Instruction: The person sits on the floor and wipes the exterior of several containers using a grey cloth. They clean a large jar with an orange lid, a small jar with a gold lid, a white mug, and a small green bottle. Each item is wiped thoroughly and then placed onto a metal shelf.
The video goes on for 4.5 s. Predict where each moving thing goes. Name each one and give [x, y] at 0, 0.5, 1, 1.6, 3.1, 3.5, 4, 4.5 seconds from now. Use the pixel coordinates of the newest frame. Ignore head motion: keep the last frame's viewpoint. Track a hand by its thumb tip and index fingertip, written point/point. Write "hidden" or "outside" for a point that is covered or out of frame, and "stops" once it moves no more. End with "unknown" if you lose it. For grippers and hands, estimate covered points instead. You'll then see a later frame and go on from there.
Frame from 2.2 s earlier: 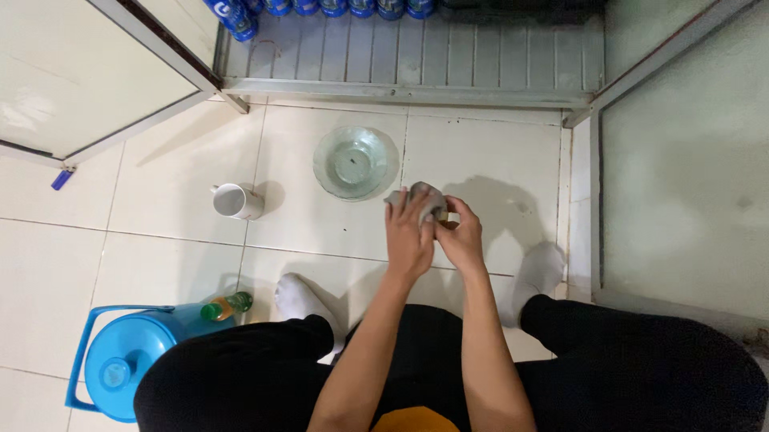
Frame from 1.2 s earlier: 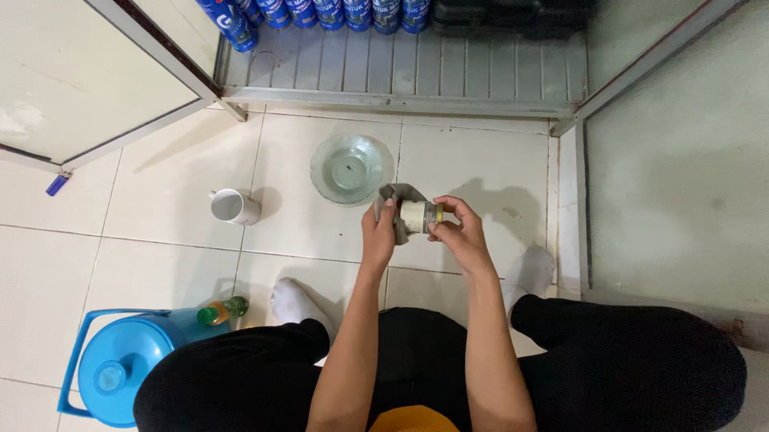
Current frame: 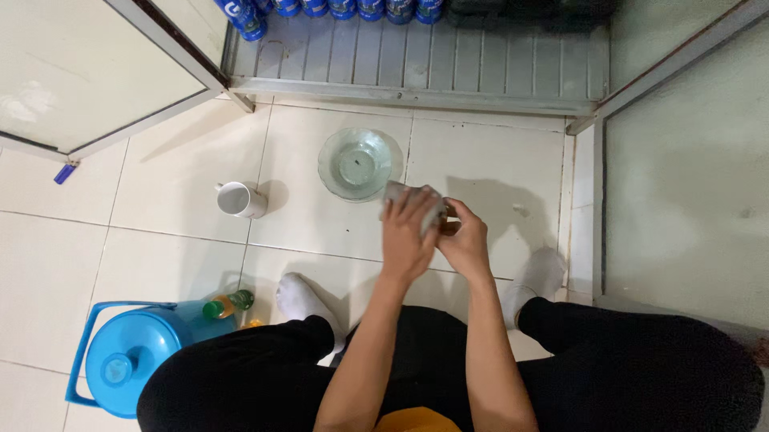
grey cloth: [415, 202] [406, 202] [399, 202] [403, 199] [400, 198] [403, 199] [408, 196] [396, 202]
small jar with gold lid: [441, 212] [425, 219] [422, 218] [427, 216] [429, 214] [430, 219] [437, 219] [411, 221]
left hand: [433, 221]/[435, 195] [408, 206]/[413, 192] [400, 205]/[403, 190] [405, 206]/[408, 189] [413, 218]/[417, 196] [415, 214]/[418, 191] [422, 214]/[425, 190] [387, 204]/[397, 202]

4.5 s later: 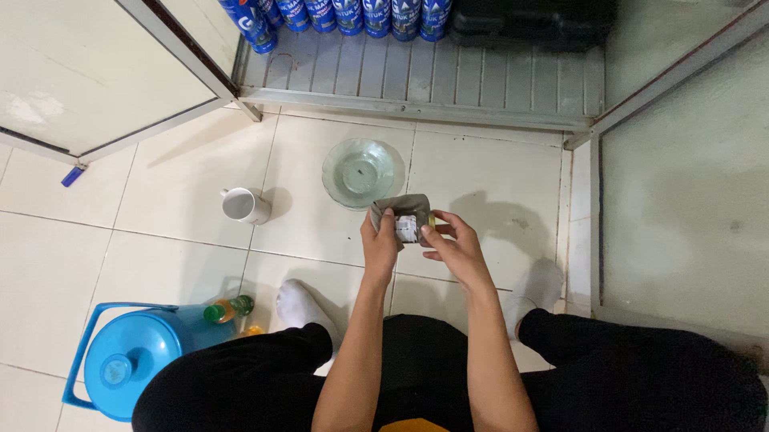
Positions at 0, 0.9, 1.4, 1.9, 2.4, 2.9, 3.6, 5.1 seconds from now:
grey cloth: [398, 209] [422, 216] [407, 214] [409, 206] [430, 201] [421, 200] [428, 206] [423, 212]
small jar with gold lid: [412, 228] [439, 228] [432, 217] [437, 215] [455, 228] [446, 219] [452, 217] [450, 211]
left hand: [389, 210]/[399, 209] [429, 225]/[437, 208] [403, 212]/[416, 201] [406, 212]/[416, 203] [442, 233]/[448, 200] [427, 223]/[436, 195] [431, 230]/[441, 203] [418, 224]/[424, 201]
right hand: [426, 229]/[431, 216] [426, 235]/[440, 211] [432, 230]/[453, 202] [423, 228]/[444, 199] [439, 230]/[450, 200] [429, 231]/[446, 198] [433, 227]/[455, 196] [438, 219]/[462, 201]

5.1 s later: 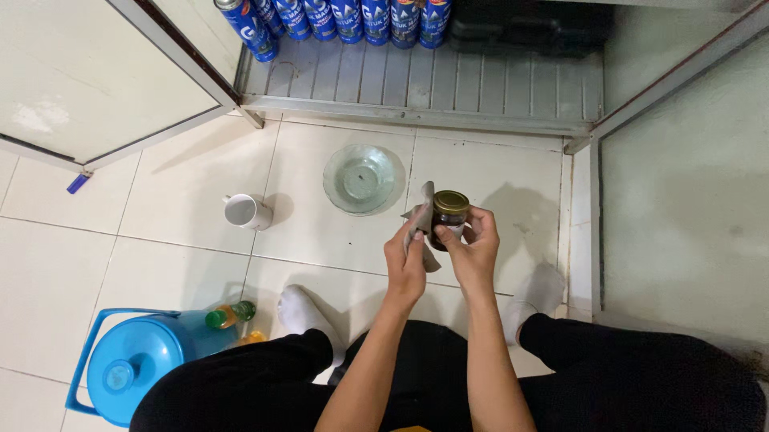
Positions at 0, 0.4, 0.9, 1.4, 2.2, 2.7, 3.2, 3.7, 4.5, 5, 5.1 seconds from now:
grey cloth: [422, 220] [416, 214] [408, 222] [399, 221] [414, 210] [419, 222] [416, 211] [425, 210] [422, 207] [420, 208] [412, 212]
small jar with gold lid: [448, 218] [441, 220] [436, 223] [423, 228] [435, 219] [443, 218] [445, 221] [443, 230] [447, 227] [441, 232] [431, 234]
left hand: [416, 232]/[422, 209] [413, 231]/[417, 205] [409, 232]/[412, 214] [399, 224]/[408, 202] [409, 204]/[426, 187] [412, 218]/[426, 198] [422, 225]/[414, 194] [424, 227]/[428, 207] [426, 232]/[430, 209] [420, 230]/[425, 204] [410, 217]/[418, 200]
right hand: [436, 227]/[460, 209] [431, 226]/[451, 213] [427, 229]/[447, 213] [416, 241]/[433, 213] [424, 231]/[448, 205] [428, 230]/[451, 203] [450, 224]/[466, 205] [424, 242]/[440, 219] [427, 239]/[445, 206] [423, 243]/[438, 211] [415, 250]/[428, 214]

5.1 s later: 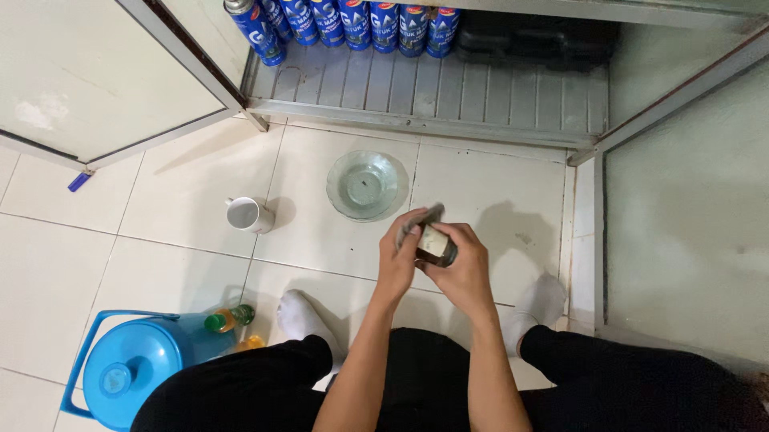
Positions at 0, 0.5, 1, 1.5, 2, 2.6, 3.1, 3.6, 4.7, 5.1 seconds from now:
grey cloth: [417, 222] [401, 224] [417, 229] [424, 226] [442, 210] [424, 179] [432, 203] [392, 199] [426, 195] [428, 202]
small jar with gold lid: [436, 245] [424, 237] [446, 242] [441, 240] [471, 225] [459, 216] [448, 208] [416, 216] [452, 206] [452, 211]
left hand: [415, 227]/[424, 211] [400, 231]/[403, 211] [425, 261]/[435, 228] [428, 235]/[435, 213] [455, 241]/[460, 212] [440, 226]/[443, 190] [427, 217]/[432, 191] [392, 192]/[402, 194] [424, 220]/[433, 198] [435, 229]/[437, 208]
right hand: [419, 261]/[433, 225] [435, 247]/[440, 224] [439, 253]/[449, 225] [432, 257]/[441, 225] [468, 230]/[472, 214] [457, 177]/[456, 174] [443, 216]/[451, 191] [433, 217]/[434, 192] [454, 219]/[466, 190] [442, 228]/[452, 196]

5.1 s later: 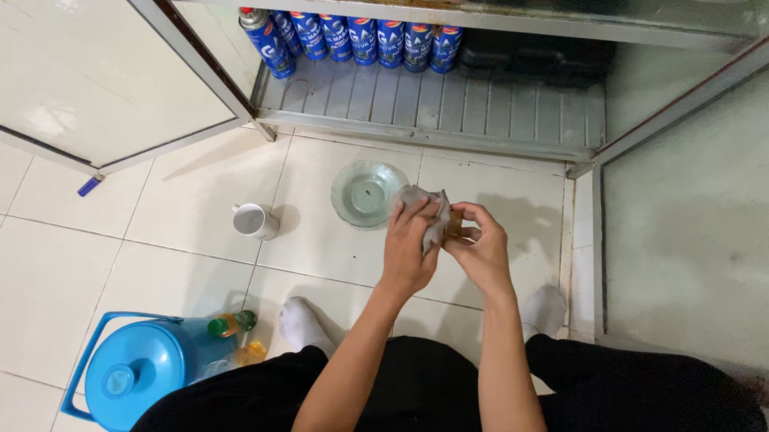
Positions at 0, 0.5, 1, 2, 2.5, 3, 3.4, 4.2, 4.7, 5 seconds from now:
grey cloth: [428, 212] [405, 236] [401, 228] [482, 144] outside outside outside outside outside outside
small jar with gold lid: [451, 222] [427, 222] [441, 215] [517, 132] outside outside outside outside stops
left hand: [434, 239]/[436, 219] [401, 213]/[410, 200] [420, 217]/[417, 209] [516, 160]/[501, 120] [575, 1]/outside outside outside outside outside outside
right hand: [441, 238]/[451, 208] [440, 242]/[445, 207] [439, 221]/[458, 198] [509, 144]/[531, 106] outside outside outside outside outside outside

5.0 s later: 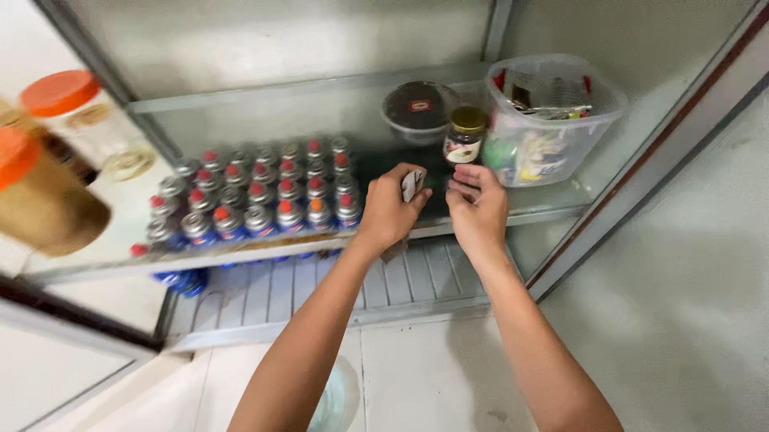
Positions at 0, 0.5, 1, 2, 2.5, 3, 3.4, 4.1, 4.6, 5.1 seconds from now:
grey cloth: [411, 187] [225, 356] outside outside outside outside outside outside outside outside
left hand: [428, 193]/[420, 173] [244, 332]/[235, 314] outside outside outside outside outside outside outside outside
right hand: [454, 190]/[459, 167] [292, 309]/[287, 287] outside outside outside outside outside outside outside outside

